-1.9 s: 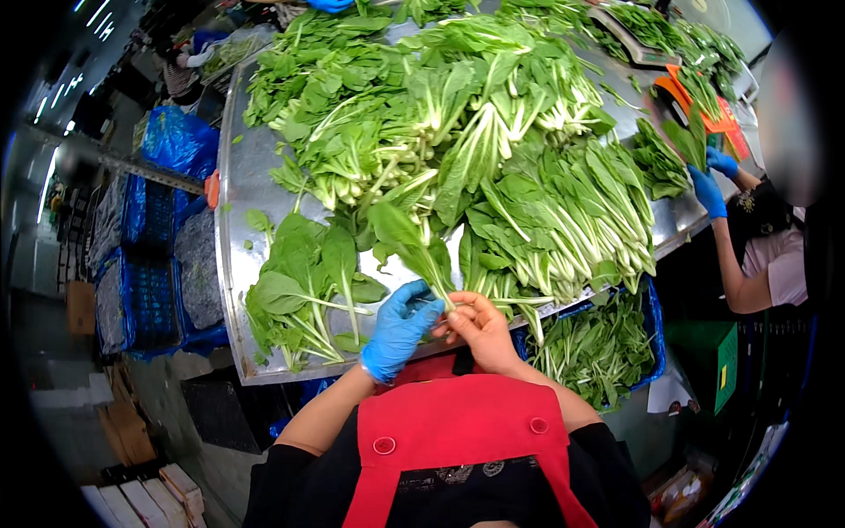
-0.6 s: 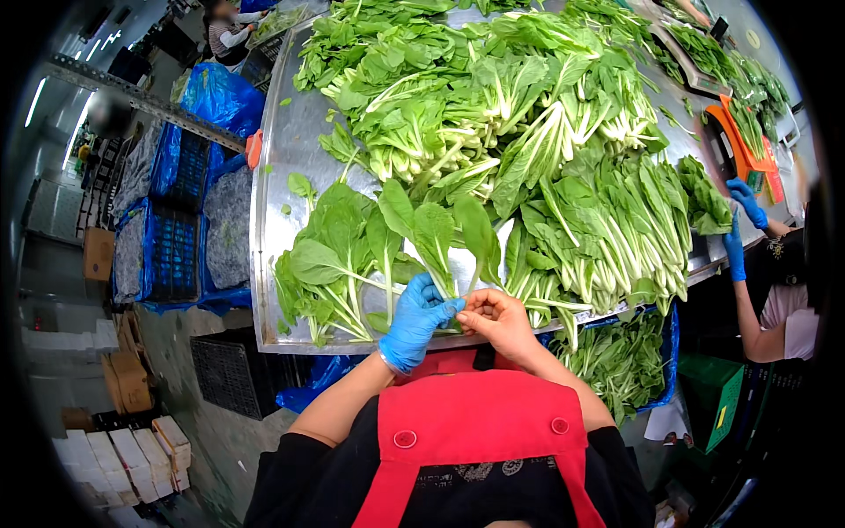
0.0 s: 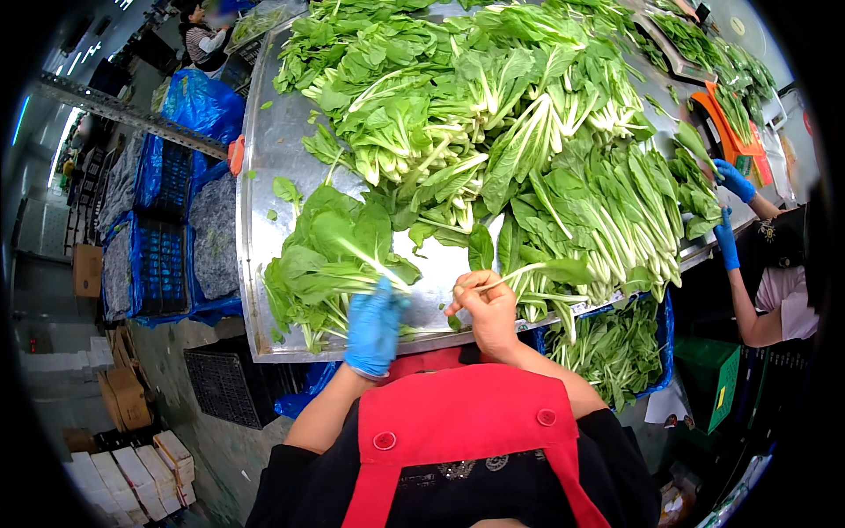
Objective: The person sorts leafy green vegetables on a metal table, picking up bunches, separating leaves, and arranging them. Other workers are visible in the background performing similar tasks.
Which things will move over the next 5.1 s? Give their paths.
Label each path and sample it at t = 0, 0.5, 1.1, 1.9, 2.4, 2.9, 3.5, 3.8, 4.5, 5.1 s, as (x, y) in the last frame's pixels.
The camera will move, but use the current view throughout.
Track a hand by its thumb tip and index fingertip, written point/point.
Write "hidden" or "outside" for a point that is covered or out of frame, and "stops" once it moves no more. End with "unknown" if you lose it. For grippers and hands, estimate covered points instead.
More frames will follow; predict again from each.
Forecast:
bunch of leafy greens: (350, 251) (378, 253) (449, 243) (413, 247) (390, 236) (381, 237) (347, 238) (340, 256) (395, 288) (377, 268)
handful of leafy greens: hidden (563, 224) (571, 219) (512, 226) (494, 250) (484, 248) (471, 244) (475, 236) (452, 234) hidden
left hand: (383, 285)/(385, 280) (424, 289)/(431, 275) (485, 285)/(488, 271) (451, 280)/(457, 270) (432, 273)/(435, 258) (417, 280)/(416, 268) (381, 271)/(392, 258) (386, 280)/(388, 256) (448, 299)/(452, 289) (423, 285)/(434, 281)
right hand: (452, 292)/(457, 288) (533, 295)/(546, 269) (600, 255)/(613, 219) (517, 300)/(545, 248) (585, 249)/(584, 234) (497, 304)/(521, 266) (505, 281)/(508, 259) (513, 267)/(518, 268) (490, 277)/(477, 274) (455, 299)/(457, 290)

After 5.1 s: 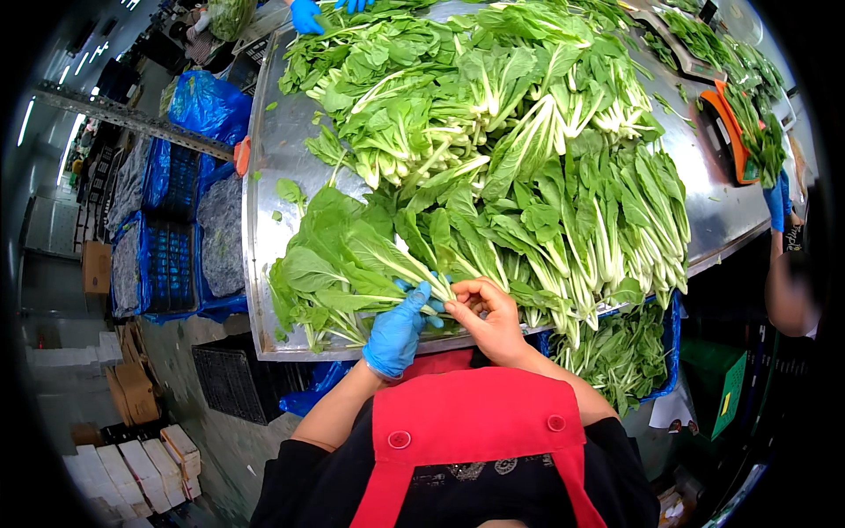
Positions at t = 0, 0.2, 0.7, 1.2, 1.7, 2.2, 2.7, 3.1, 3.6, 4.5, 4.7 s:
bunch of leafy greens: (376, 271) (363, 273) (318, 270) (384, 268) (381, 268) (375, 268) (341, 283) (344, 282) (313, 284) (348, 288) (358, 276)
single green leaf with stalk: hidden hidden hidden (446, 242) (466, 254) (441, 245) (474, 260) (467, 249) (538, 241) hidden hidden
left hand: (422, 287)/(434, 284) (401, 288)/(414, 284) (360, 298)/(364, 296) (389, 305)/(397, 291) (410, 306)/(411, 303) (409, 303)/(413, 303) (411, 302)/(413, 288) (408, 299)/(417, 284) (365, 292)/(375, 279) (418, 308)/(419, 296) (439, 309)/(439, 302)
right hand: (454, 303)/(456, 293) (442, 306)/(447, 300) (387, 317)/(389, 295) (416, 317)/(418, 310) (422, 321)/(432, 315) (434, 310)/(435, 307) (434, 312)/(438, 303) (438, 307)/(443, 297) (473, 276)/(472, 270) (478, 290)/(487, 288) (467, 301)/(476, 297)

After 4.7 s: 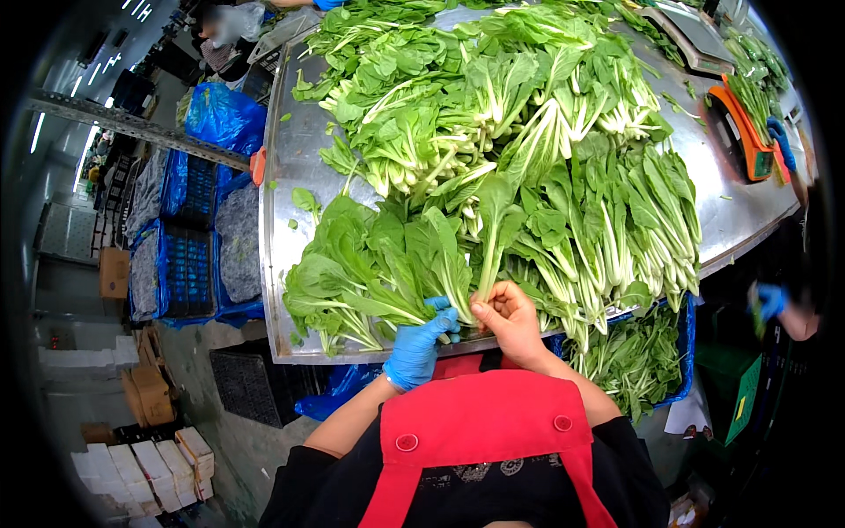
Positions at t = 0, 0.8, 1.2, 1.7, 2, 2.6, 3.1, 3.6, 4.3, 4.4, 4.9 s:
bunch of leafy greens: (370, 281) (344, 303) (352, 306) (350, 295) (349, 291) (338, 282) (308, 289) (345, 286) (380, 283) stops
leafy green sprig: (446, 261) (450, 255) (427, 261) (412, 267) (422, 259) (454, 283) (383, 255) hidden hidden hidden hidden
left hand: (449, 314)/(449, 307) (412, 322)/(420, 310) (428, 324)/(427, 309) (415, 323)/(418, 313) (412, 331)/(419, 320) (389, 317)/(398, 304) (347, 320)/(353, 312) (390, 328)/(390, 316) (425, 325)/(423, 320) (426, 329)/(423, 323) (418, 323)/(418, 318)
right hand: (476, 306)/(485, 302) (454, 315)/(455, 302) (447, 328)/(451, 319) (440, 311)/(430, 306) (428, 317)/(422, 304) (437, 319)/(427, 320) (391, 298)/(408, 289) (400, 320)/(406, 311) (451, 268)/(455, 260) (446, 258)/(451, 245) (466, 241)/(467, 237)

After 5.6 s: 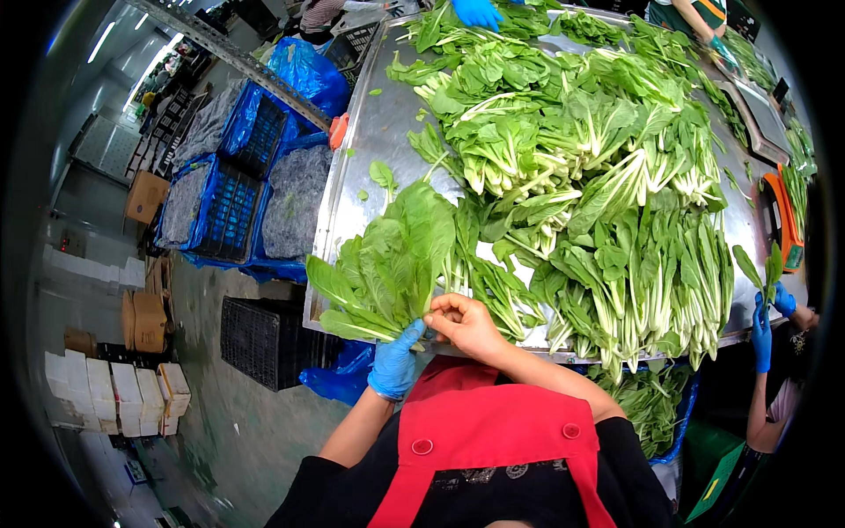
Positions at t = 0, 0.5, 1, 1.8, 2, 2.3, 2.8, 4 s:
bunch of leafy greens: (389, 275) (460, 315) (375, 278) (379, 274) (377, 274) (465, 267) (438, 250) (428, 255)
small leafy green sprig: (502, 290) (502, 290) (502, 290) (494, 266) (480, 270) hidden hidden hidden
leafy green plant: hidden hidden hidden hidden hidden (585, 278) (596, 266) (557, 241)
left hand: (419, 324)/(419, 311) (418, 329)/(415, 314) (415, 316)/(419, 305) (404, 307)/(404, 315) (411, 302)/(416, 309) (497, 309)/(508, 290) (463, 294)/(470, 278) (464, 297)/(467, 297)
right hand: (430, 318)/(432, 310) (455, 330)/(448, 316) (503, 329)/(510, 312) (499, 311)/(506, 301) (515, 316)/(532, 298) (516, 336)/(523, 321) (615, 313)/(633, 281) (560, 289)/(552, 281)

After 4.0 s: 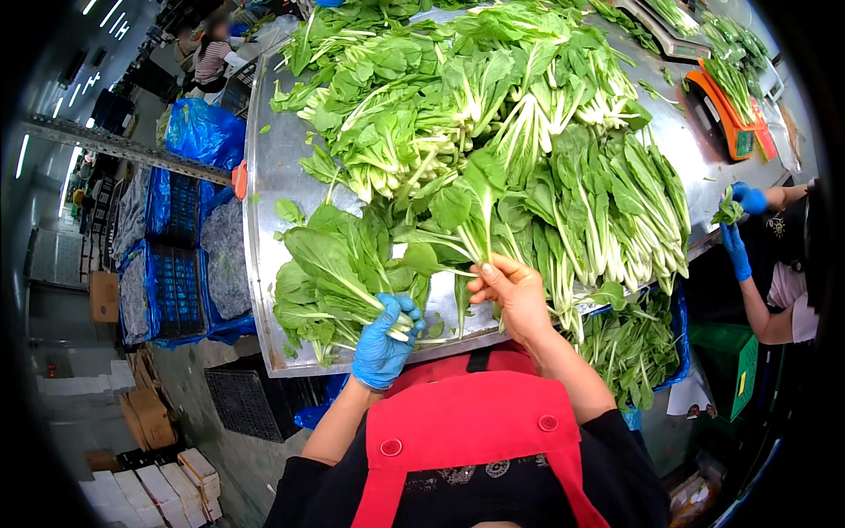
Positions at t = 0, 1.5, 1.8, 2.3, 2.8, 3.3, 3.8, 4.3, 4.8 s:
bunch of leafy greens: (341, 277) (318, 281) (302, 277) (326, 281) (353, 276) (386, 286) (347, 290) (301, 285) (325, 262)
leafy green plant: (469, 218) (432, 266) (504, 340) hidden hidden hidden hidden hidden hidden
leafy green plant: hidden hidden hidden hidden hidden hidden (495, 235) (483, 231) (466, 263)
left hand: (389, 306)/(393, 304) (377, 307)/(369, 298) (347, 303)/(340, 296) (372, 331)/(364, 317) (407, 323)/(398, 314) (437, 335)/(430, 320) (396, 325)/(394, 312) (359, 313)/(351, 284) (371, 288)/(373, 276)
right hand: (483, 266)/(474, 260) (413, 299)/(405, 290) (395, 318)/(390, 316) (378, 310)/(383, 304) (438, 314)/(436, 312) (447, 325)/(454, 313) (474, 295)/(464, 291) (502, 280)/(512, 272) (536, 265)/(534, 260)

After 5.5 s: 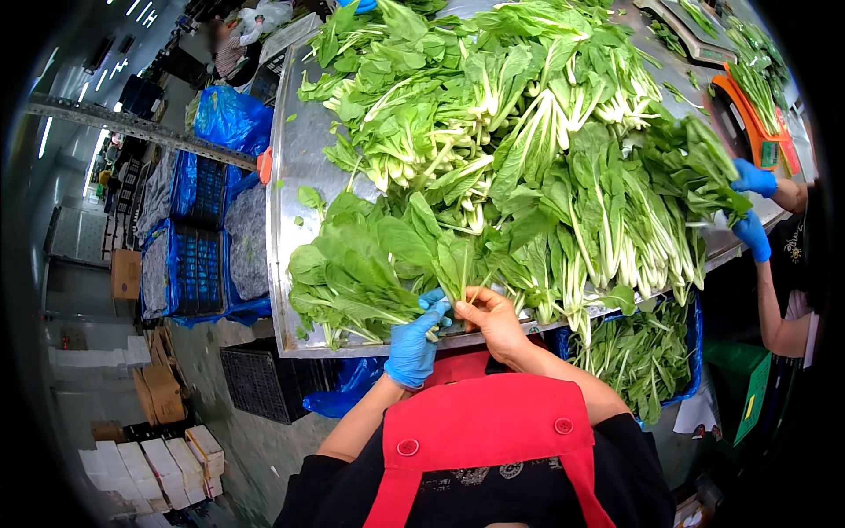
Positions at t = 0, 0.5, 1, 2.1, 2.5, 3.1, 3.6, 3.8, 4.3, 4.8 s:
bunch of leafy greens: (370, 275) (360, 274) (380, 273) (302, 297) (325, 296) (383, 287) (397, 283) (424, 273) (406, 266) (386, 265)
leafy green plant: (438, 251) (420, 252) hidden hidden hidden hidden hidden hidden hidden hidden
long green leaf with stalk: hidden (526, 281) (509, 270) (498, 245) stops
left hand: (438, 310)/(432, 300) (435, 303)/(428, 298) (429, 310)/(428, 297) (374, 317)/(365, 312) (393, 325)/(393, 309) (427, 333)/(427, 320) (451, 337)/(450, 320) (453, 332)/(458, 319) (449, 313)/(457, 303) (430, 312)/(434, 289)
right hand: (459, 304)/(460, 295) (451, 308)/(454, 301) (442, 314)/(447, 311) (408, 311)/(411, 312) (415, 308)/(416, 314) (440, 316)/(435, 301) (449, 322)/(447, 311) (504, 305)/(510, 290) (612, 264)/(622, 236) (588, 263)/(607, 236)

